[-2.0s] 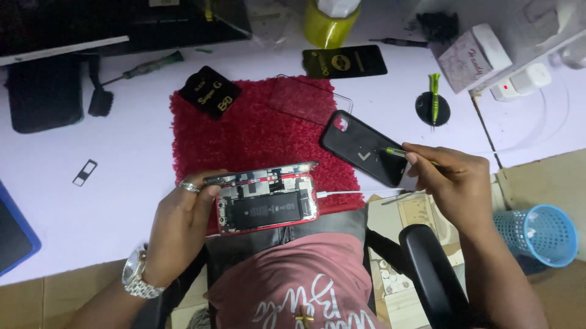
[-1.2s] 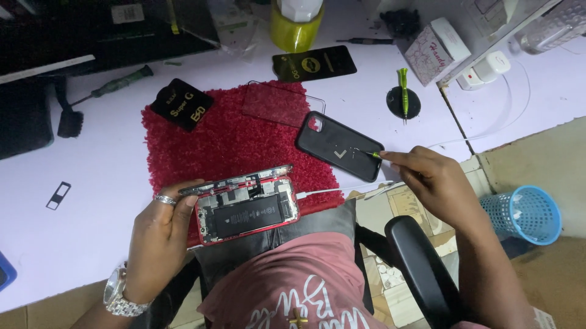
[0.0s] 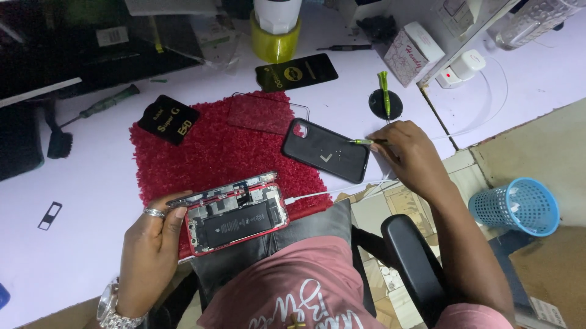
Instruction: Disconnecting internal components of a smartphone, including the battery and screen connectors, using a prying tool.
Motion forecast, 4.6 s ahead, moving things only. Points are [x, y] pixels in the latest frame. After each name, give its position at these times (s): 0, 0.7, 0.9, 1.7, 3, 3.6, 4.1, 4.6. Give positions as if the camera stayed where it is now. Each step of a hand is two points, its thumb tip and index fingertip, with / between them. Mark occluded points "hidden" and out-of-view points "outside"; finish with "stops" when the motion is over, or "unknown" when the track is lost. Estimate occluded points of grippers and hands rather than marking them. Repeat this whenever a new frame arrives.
opened red phone body with black battery: [237, 220] [234, 221] [231, 222] [225, 224] [225, 226] [224, 226] [226, 225] [232, 222]
left hand: [179, 211]/[187, 196] [176, 210]/[191, 195] [174, 212]/[190, 195] [180, 206]/[196, 189] [181, 206]/[196, 188] [181, 207]/[197, 189] [181, 208]/[196, 191] [177, 212]/[194, 195]
right hand: [370, 150]/[369, 137] [365, 154]/[364, 141] [297, 207]/[295, 198] [242, 211]/[244, 213] [242, 211]/[242, 211] [240, 212]/[241, 212] [245, 211]/[248, 210] [307, 201]/[305, 201]

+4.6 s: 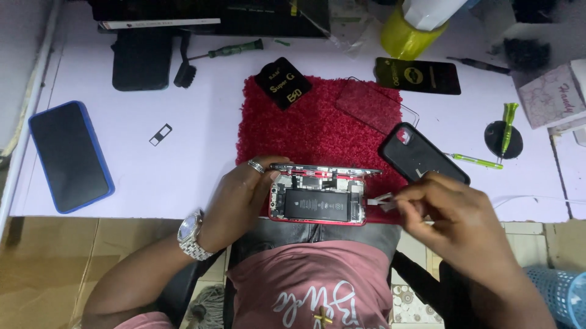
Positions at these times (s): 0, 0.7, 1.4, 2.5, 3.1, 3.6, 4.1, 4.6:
small silver connector cover plate: [385, 201] [381, 157] [356, 153] stops
right hand: [399, 209]/[397, 208] [388, 159]/[393, 157] [372, 148]/[374, 148] [359, 211]/[338, 185] [355, 213]/[332, 191] [355, 205]/[332, 186] [352, 210]/[330, 187] [349, 198]/[329, 184]

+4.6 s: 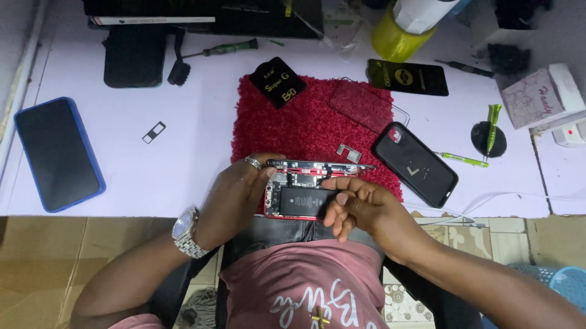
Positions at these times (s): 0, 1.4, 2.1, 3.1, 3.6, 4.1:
right hand: [341, 197]/[322, 183] [339, 206]/[334, 197] [320, 193]/[332, 201] [330, 193]/[332, 200] [328, 193]/[331, 201] [342, 197]/[354, 203]

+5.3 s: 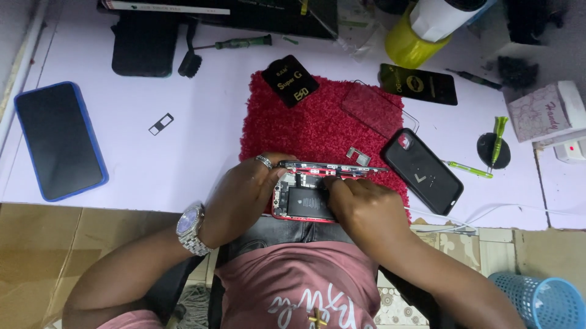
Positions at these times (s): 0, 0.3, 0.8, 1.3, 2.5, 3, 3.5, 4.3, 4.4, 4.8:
left hand: [282, 167]/[293, 157] [284, 167]/[294, 157] [283, 169]/[293, 157] [283, 167]/[292, 157] [284, 164]/[295, 156] [284, 163]/[293, 156] [290, 176]/[301, 156] [282, 180]/[297, 164] [282, 178]/[297, 164] [286, 170]/[302, 158]
right hand: [335, 189]/[342, 197] [333, 189]/[343, 200] [331, 187]/[339, 195] [339, 188]/[339, 195] [333, 194]/[343, 200] [360, 168]/[368, 146] [373, 171]/[368, 173] [345, 225]/[348, 211] [328, 215]/[324, 206] [316, 195]/[317, 188]

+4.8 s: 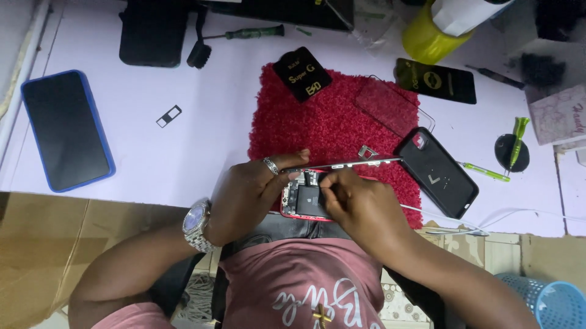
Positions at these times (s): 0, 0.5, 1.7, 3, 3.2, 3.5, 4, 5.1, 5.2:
opened red phone body with black battery: [320, 196] [319, 196] [323, 195] [323, 195] [323, 192] [321, 192] [317, 188] [296, 195] [296, 197]
phone screen assembly with blue backing: [342, 164] [342, 164] [337, 156] [301, 132] [283, 142] [274, 143] [280, 146] [286, 151] [286, 151]
white charging cable: [487, 220] [487, 220] [487, 220] [487, 220] [487, 220] [487, 220] [487, 220] [493, 232] [493, 231]
left hand: [296, 169]/[313, 156] [296, 169]/[313, 157] [299, 165]/[312, 152] [272, 140]/[272, 121] [247, 141]/[247, 119] [232, 146]/[225, 126] [230, 151]/[226, 130] [292, 229]/[305, 213] [300, 214]/[280, 228]
right hand: [325, 194]/[326, 186] [331, 194]/[327, 189] [325, 189]/[326, 187] [370, 197]/[375, 173] [346, 237]/[360, 176] [340, 234]/[352, 170] [343, 230]/[349, 174] [371, 264]/[386, 237] [373, 256]/[380, 240]

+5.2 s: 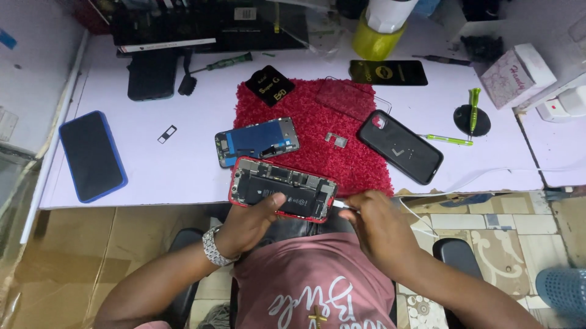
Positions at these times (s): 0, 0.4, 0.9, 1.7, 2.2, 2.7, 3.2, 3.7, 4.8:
opened red phone body with black battery: [282, 189] [284, 197] [284, 194] [292, 204] [298, 222] [298, 235] [294, 207] [290, 207] [338, 217]
white charging cable: [458, 185] [458, 185] [457, 188] [484, 191] stops
left hand: [279, 196]/[263, 210] [281, 205]/[285, 197] [280, 202]/[277, 199] [293, 218]/[300, 204] [302, 235]/[319, 211] [302, 245]/[309, 218] [293, 217]/[300, 199] [288, 256]/[287, 229] [310, 207]/[312, 197]
right hand: [343, 218]/[350, 205] [337, 224]/[341, 206] [337, 222]/[341, 213] [321, 226]/[322, 216] [322, 229]/[338, 223] [315, 238]/[328, 210] [314, 230]/[333, 181] [331, 210]/[340, 177] [298, 175]/[300, 158]

